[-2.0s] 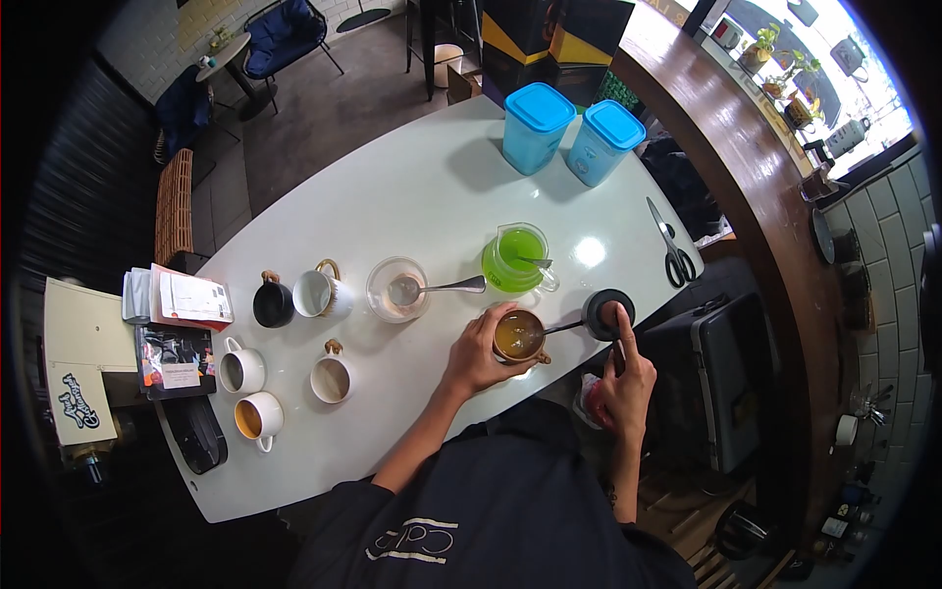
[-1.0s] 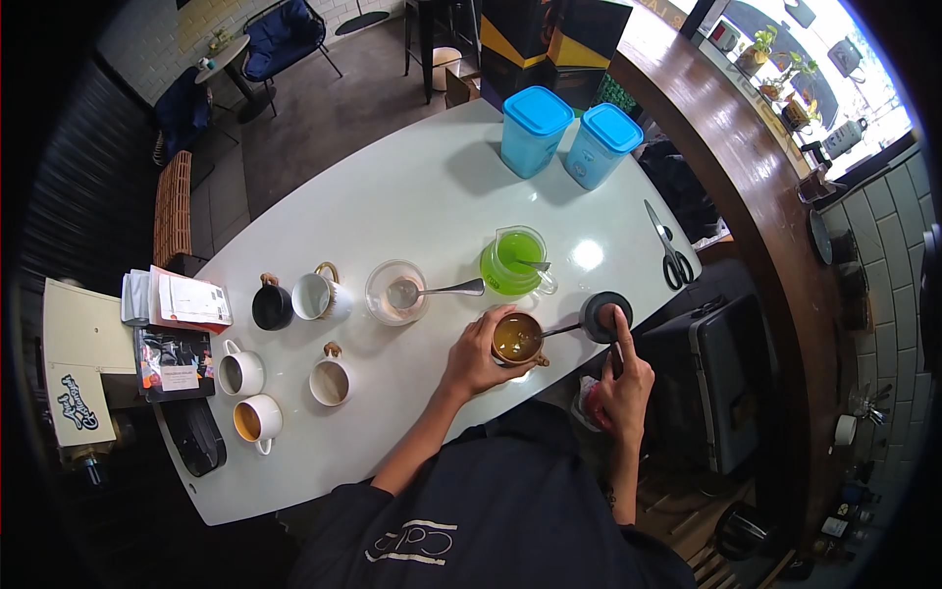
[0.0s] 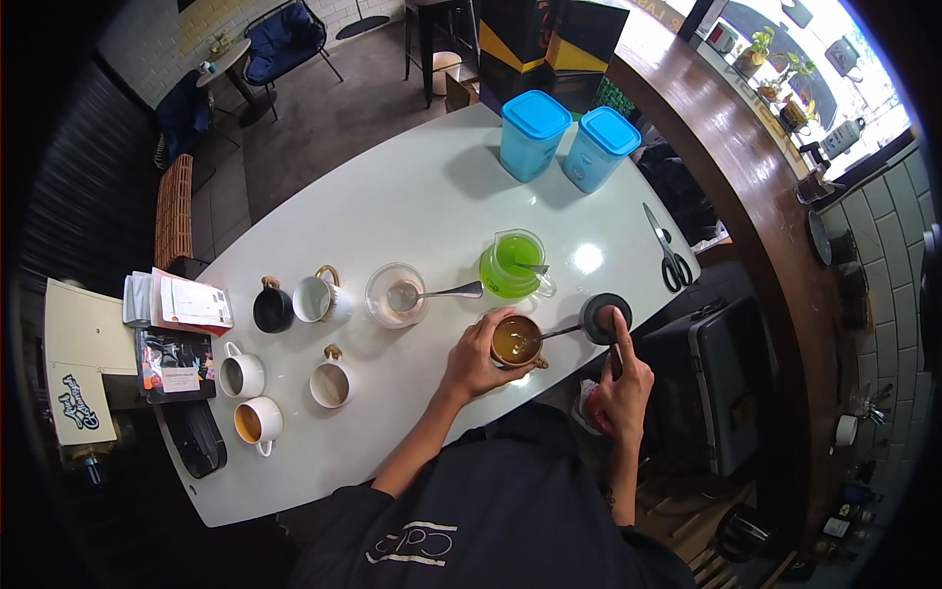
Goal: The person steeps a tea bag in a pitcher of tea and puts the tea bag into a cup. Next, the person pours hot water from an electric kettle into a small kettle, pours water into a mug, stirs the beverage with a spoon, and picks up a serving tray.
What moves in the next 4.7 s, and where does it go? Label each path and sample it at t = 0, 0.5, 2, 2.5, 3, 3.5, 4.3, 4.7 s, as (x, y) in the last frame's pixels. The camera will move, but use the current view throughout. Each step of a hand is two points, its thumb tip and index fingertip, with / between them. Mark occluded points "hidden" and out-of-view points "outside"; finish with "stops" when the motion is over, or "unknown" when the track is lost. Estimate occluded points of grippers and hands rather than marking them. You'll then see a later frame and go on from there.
small black gooseneck kettle: (605, 318) (605, 318) (601, 318) (599, 318) (597, 318) (596, 316) (607, 296) (607, 296)
right hand: (612, 364)/(620, 308) (613, 364)/(621, 308) (610, 364)/(618, 308) (609, 364)/(616, 308) (607, 363)/(612, 308) (605, 353)/(637, 305) (565, 283)/(576, 271) (538, 264)/(549, 270)

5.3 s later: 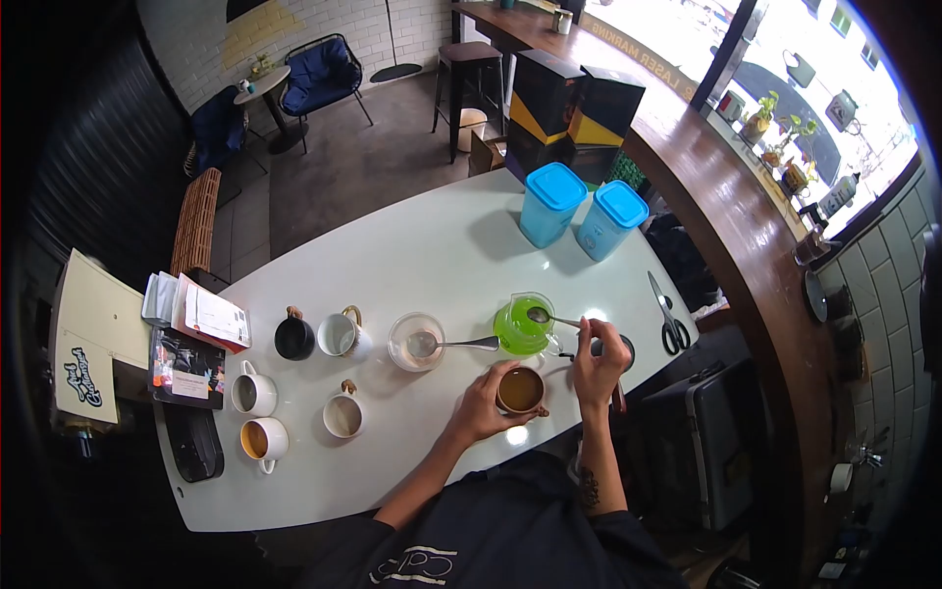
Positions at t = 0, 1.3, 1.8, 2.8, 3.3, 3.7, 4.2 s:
small metal spoon: (556, 320) (527, 393) stops
right hand: (583, 321)/(587, 323) (544, 396)/(538, 391) (539, 393)/(538, 388) (546, 387)/(543, 384) (540, 395)/(533, 388) (547, 389)/(544, 383) (546, 396)/(544, 388)

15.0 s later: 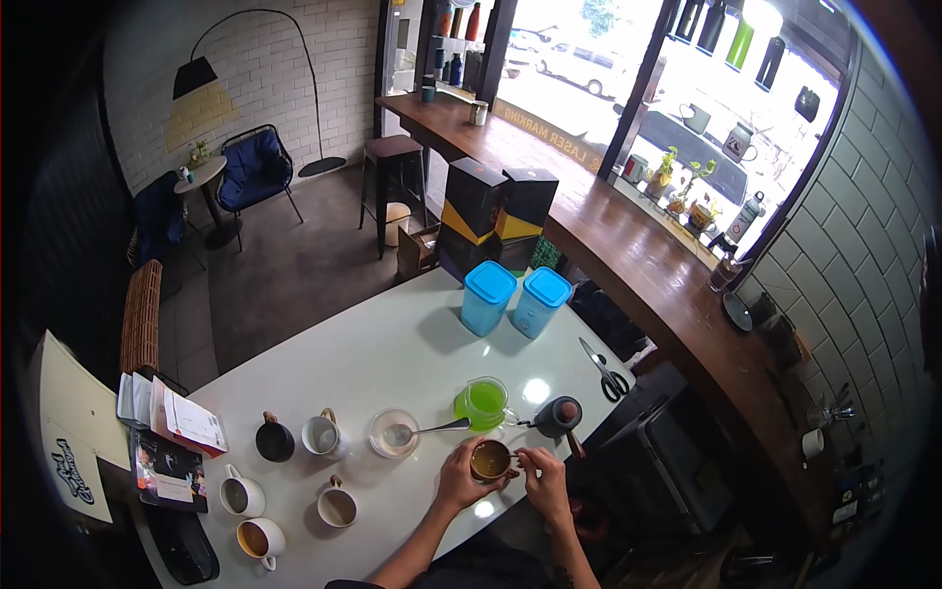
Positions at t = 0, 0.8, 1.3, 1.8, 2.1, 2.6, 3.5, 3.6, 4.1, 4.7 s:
right hand: (523, 455)/(519, 451) (514, 460)/(508, 453) (512, 454)/(509, 449) (520, 448)/(516, 445) (509, 458)/(506, 455) (509, 457)/(506, 455) (512, 441)/(510, 439) (508, 447)/(506, 446) stops

